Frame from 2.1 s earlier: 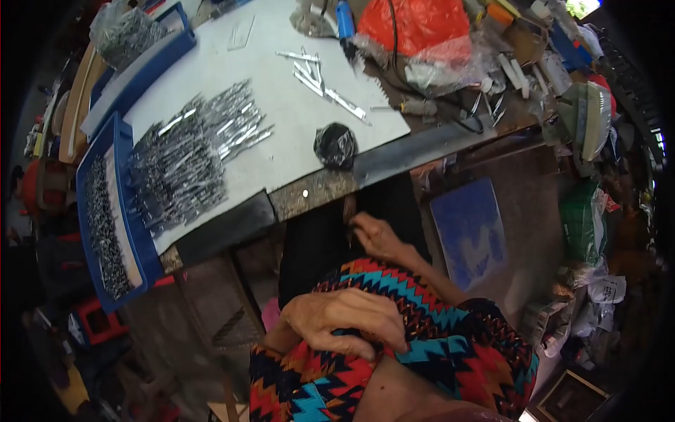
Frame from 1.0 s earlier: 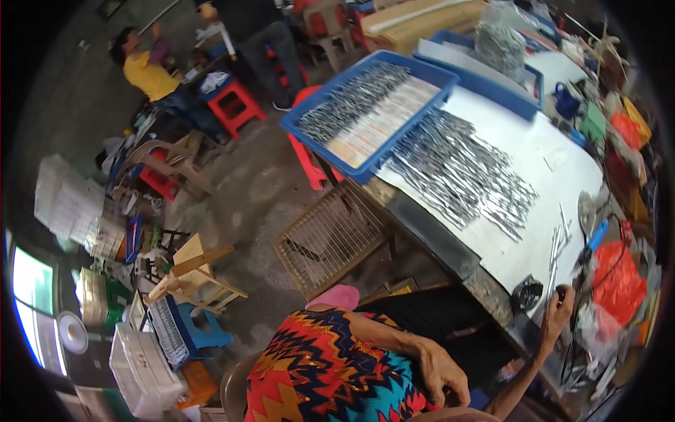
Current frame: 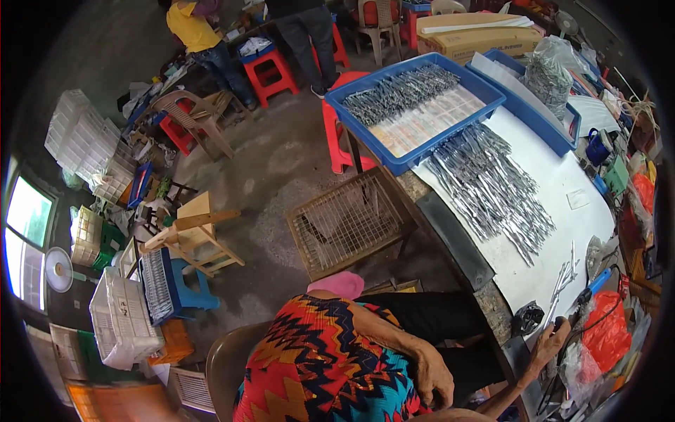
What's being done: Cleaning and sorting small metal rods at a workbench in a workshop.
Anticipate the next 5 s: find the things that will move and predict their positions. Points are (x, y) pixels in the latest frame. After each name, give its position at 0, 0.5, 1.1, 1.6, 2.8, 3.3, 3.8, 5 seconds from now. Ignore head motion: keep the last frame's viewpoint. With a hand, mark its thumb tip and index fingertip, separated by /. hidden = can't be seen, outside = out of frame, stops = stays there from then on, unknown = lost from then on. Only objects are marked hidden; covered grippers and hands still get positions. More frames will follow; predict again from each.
small dark hand tool: (558, 324) (543, 359) (523, 361) (511, 352) (497, 365) (496, 370) (477, 369) (460, 350)
left hand: (423, 409)/(432, 413) (423, 387)/(431, 391) (430, 388)/(437, 390) (438, 372)/(445, 372) (438, 412)/(441, 408) (447, 371)/(451, 365) (445, 389)/(459, 391) outside
right hand: (555, 327)/(562, 320) (540, 358)/(550, 352) (520, 361)/(527, 356) (507, 352)/(512, 347) (495, 367)/(498, 362) (494, 369)/(498, 365) (475, 367)/(479, 364) (455, 348)/(461, 344)

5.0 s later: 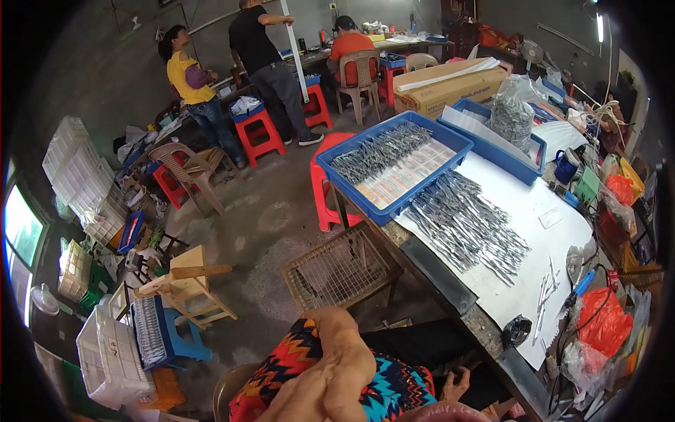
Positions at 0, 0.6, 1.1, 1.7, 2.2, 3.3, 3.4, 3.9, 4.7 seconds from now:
left hand: outside (455, 369)/(459, 367) (426, 361)/(431, 358) stops

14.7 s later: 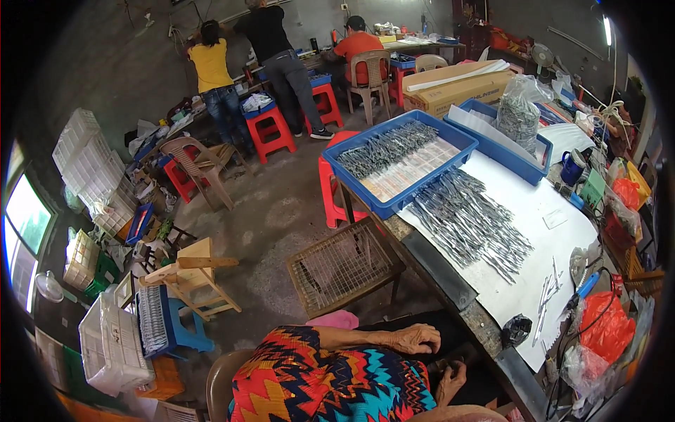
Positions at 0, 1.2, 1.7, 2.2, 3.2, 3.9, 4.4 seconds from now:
small dark hand tool: (455, 369) (455, 369) (454, 370) (450, 367) (456, 359) (456, 352) (462, 346)
right hand: (450, 369)/(452, 365) (450, 367)/(453, 364) (449, 368)/(452, 364) (448, 367)/(452, 362) (451, 360)/(457, 354) (452, 355)/(456, 348) (456, 348)/(461, 342)

